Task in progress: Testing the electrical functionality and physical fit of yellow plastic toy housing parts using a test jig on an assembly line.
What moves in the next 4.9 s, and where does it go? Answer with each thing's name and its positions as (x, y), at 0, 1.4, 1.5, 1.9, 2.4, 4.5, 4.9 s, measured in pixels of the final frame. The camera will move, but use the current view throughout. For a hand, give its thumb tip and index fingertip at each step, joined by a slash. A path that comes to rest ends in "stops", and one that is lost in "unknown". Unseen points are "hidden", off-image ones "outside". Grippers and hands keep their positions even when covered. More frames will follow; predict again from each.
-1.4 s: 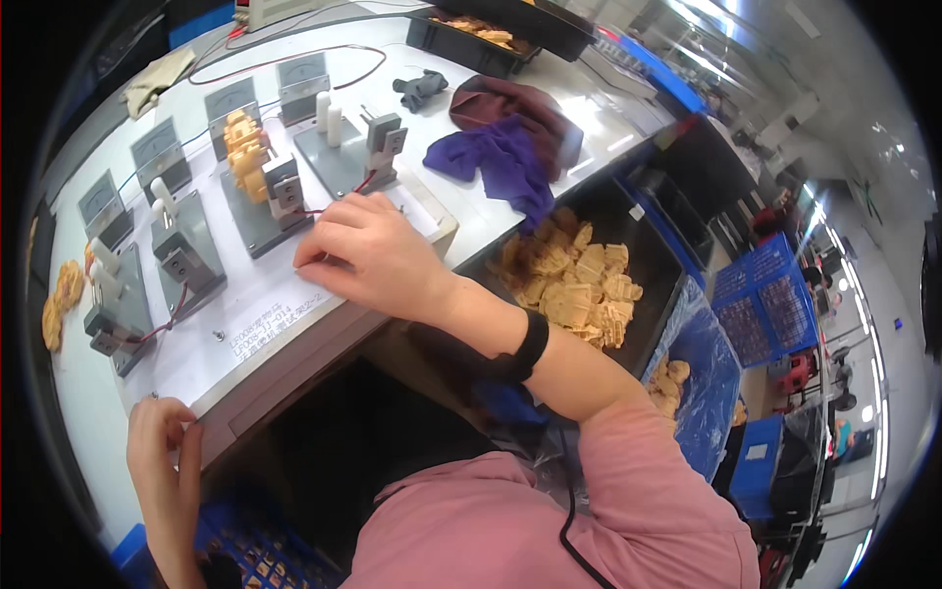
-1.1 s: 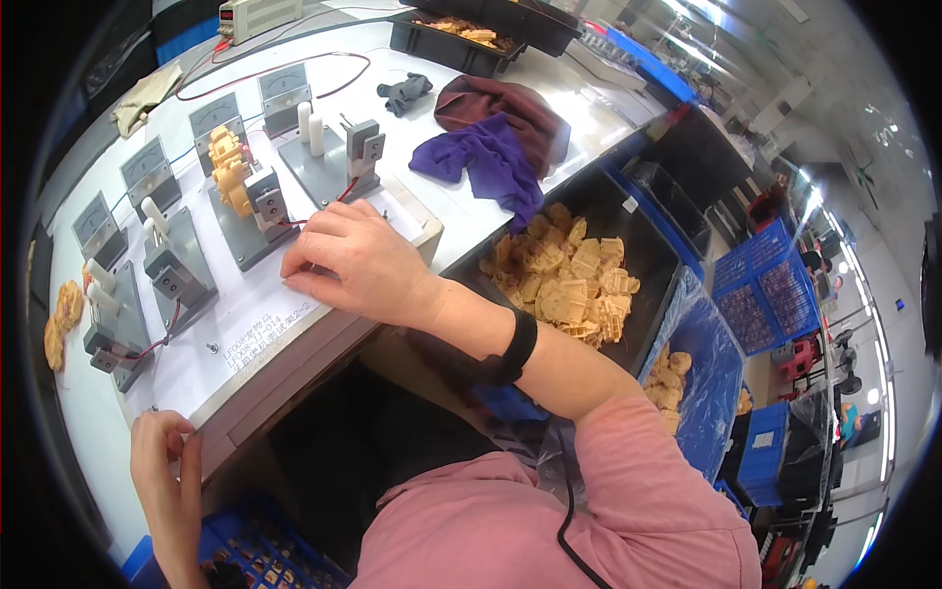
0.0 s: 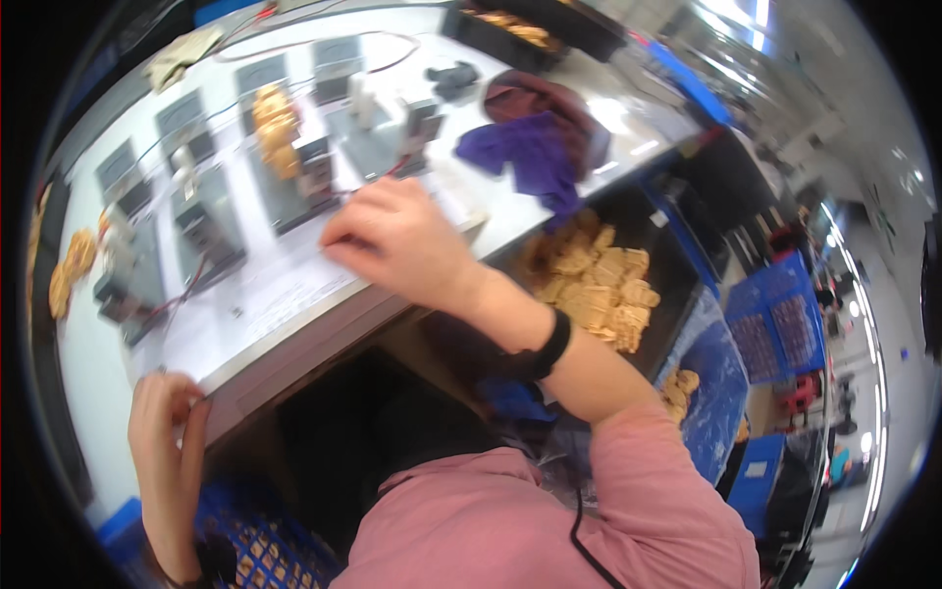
left hand: (197, 407)/(190, 401) (213, 400)/(207, 391) (213, 402)/(207, 389) (217, 400)/(209, 390) (213, 407)/(203, 397) unknown
right hand: (336, 250)/(342, 244) (363, 238)/(366, 233) (363, 239)/(366, 234) (364, 238)/(367, 233) (353, 242)/(361, 236) (343, 263)/(343, 247) (333, 265)/(332, 248)

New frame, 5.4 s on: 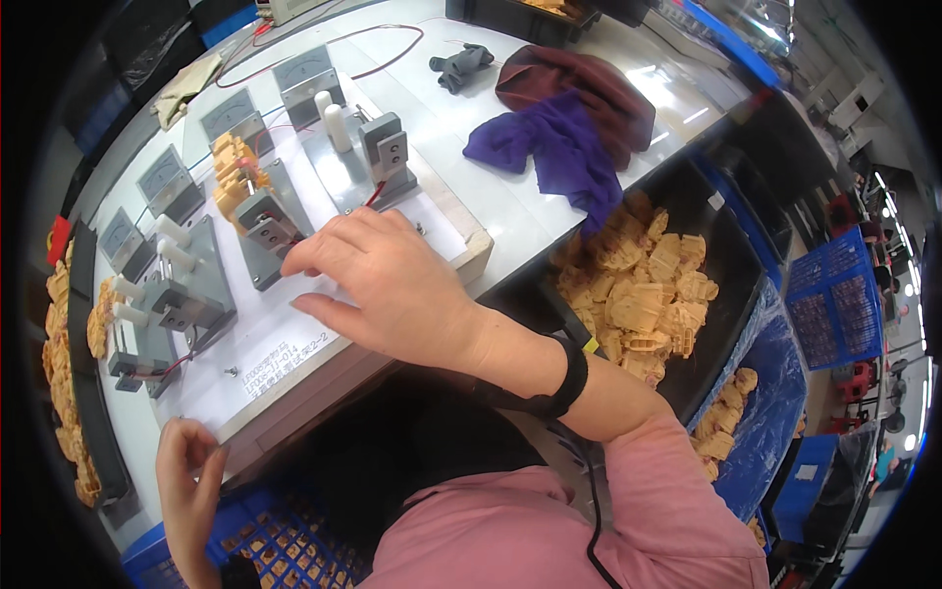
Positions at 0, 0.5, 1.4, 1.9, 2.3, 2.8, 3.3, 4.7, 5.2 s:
yellow plastic toy housing: (235, 177) (235, 177) (235, 177) (249, 195) (215, 141) (482, 404) hidden hidden hidden
yellow plastic toy housing: hidden hidden hidden hidden hidden hidden hidden (164, 550) (133, 496)
left hand: (218, 458)/(205, 450) (220, 450)/(207, 442) (219, 452)/(209, 437) (238, 208)/(262, 153) (198, 177)/(211, 115) (479, 475)/(511, 353) (121, 503)/(110, 473) (175, 570)/(168, 550) (104, 506)/(109, 455)
right hand: (307, 304)/(298, 273) (310, 299)/(313, 285) (304, 274)/(302, 211) (290, 271)/(289, 235) (288, 273)/(290, 200) (507, 408)/(513, 336) (776, 349)/(785, 335) (303, 234)/(315, 244) (253, 318)/(218, 286)

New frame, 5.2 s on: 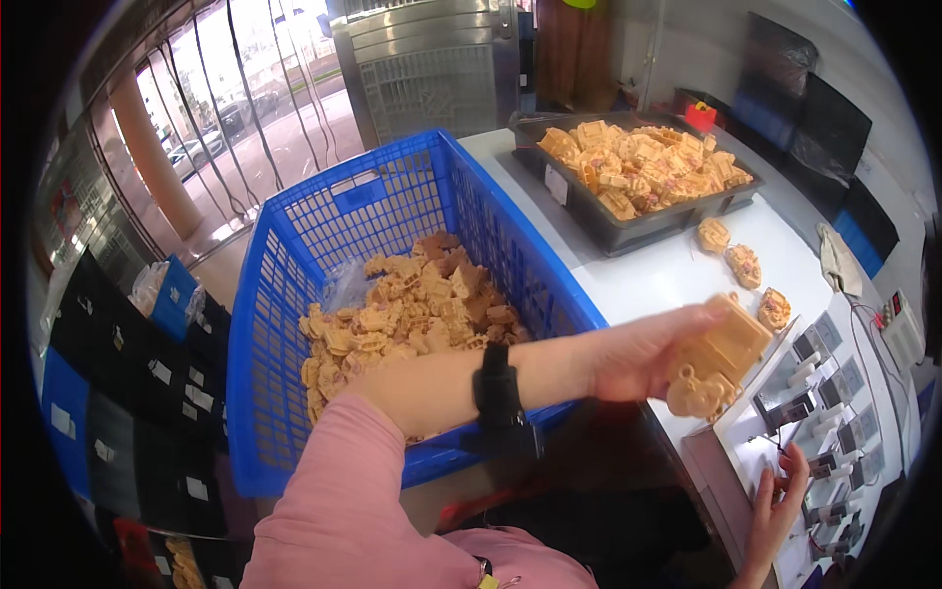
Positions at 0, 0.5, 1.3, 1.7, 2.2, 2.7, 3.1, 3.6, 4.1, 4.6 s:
yellow plastic toy housing: (717, 358) (735, 360) (733, 365) (737, 359) (749, 340) (755, 329) (776, 326) (822, 346) (809, 385) (823, 373)
left hand: (720, 308)/(740, 332) (711, 343)/(717, 341) (702, 328)/(716, 356) (699, 324)/(714, 349) (718, 343)/(718, 322) (723, 344)/(738, 296) (740, 328)/(759, 299) (795, 322)/(815, 319) (779, 364)/(828, 375) (525, 233)/(527, 230)
right hand: (774, 476)/(795, 447) (766, 448)/(786, 425) (785, 426)/(808, 402) (786, 424)/(798, 400) (781, 426)/(797, 401) (780, 424)/(795, 400) (772, 430)/(783, 410) (771, 430)/(780, 410) (773, 430)/(783, 408) (760, 430)/(764, 427)

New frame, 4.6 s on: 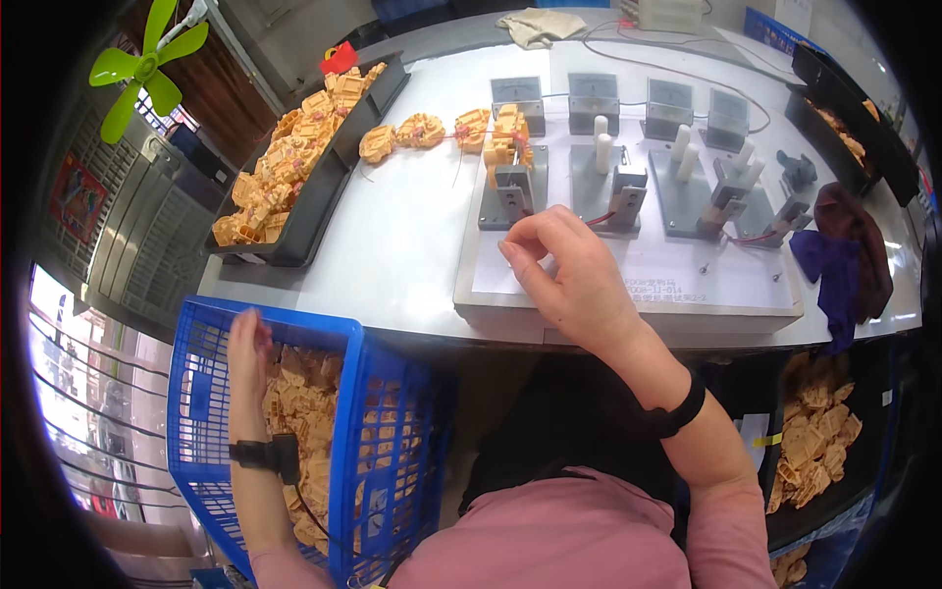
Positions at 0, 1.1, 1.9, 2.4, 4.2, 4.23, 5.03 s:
yellow plastic toy housing: hidden hidden (330, 245) (464, 173) hidden hidden (611, 142)
left hand: (261, 317)/(265, 311) (370, 420)/(372, 422) (272, 246)/(343, 213) (375, 154)/(475, 144) (629, 194)/(651, 143) (626, 199)/(649, 141) (395, 452)/(380, 435)
right hand: (518, 251)/(523, 243) (515, 263)/(526, 259) (664, 214)/(681, 186) (632, 235)/(651, 187) (691, 224)/(695, 197) (699, 221)/(701, 200) (660, 241)/(670, 243)

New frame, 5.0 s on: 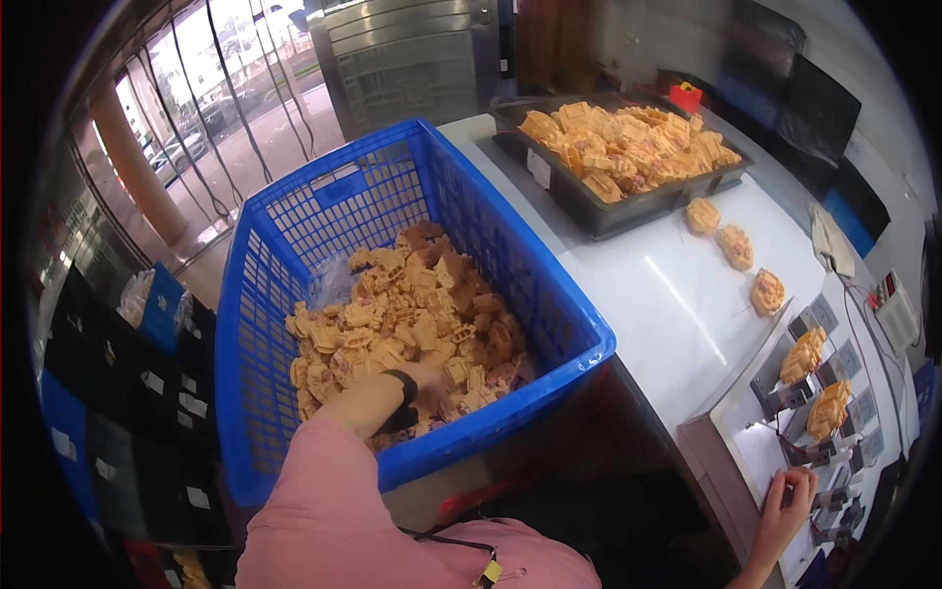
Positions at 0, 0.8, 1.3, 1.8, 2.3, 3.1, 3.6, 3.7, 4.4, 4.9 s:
yellow plastic toy housing: hidden hidden hidden (647, 331) (772, 505) (800, 435) (799, 431) (800, 430) (897, 394) (855, 434)
left hand: (451, 410)/(448, 382) (491, 414)/(476, 405) (498, 382)/(493, 381) (602, 317)/(628, 308) (758, 514)/(774, 476) (813, 385)/(813, 434) (817, 379)/(818, 433) (820, 379)/(820, 434) (921, 359)/(911, 365) (863, 446)/(875, 402)
right hand: (783, 479)/(785, 485) (788, 459)/(792, 456) (787, 456)/(792, 452) (753, 488)/(775, 461) (753, 550)/(777, 512) (801, 499)/(827, 485) (813, 501)/(837, 495) (811, 501)/(835, 492) (813, 501)/(823, 500) (811, 502)/(822, 500)

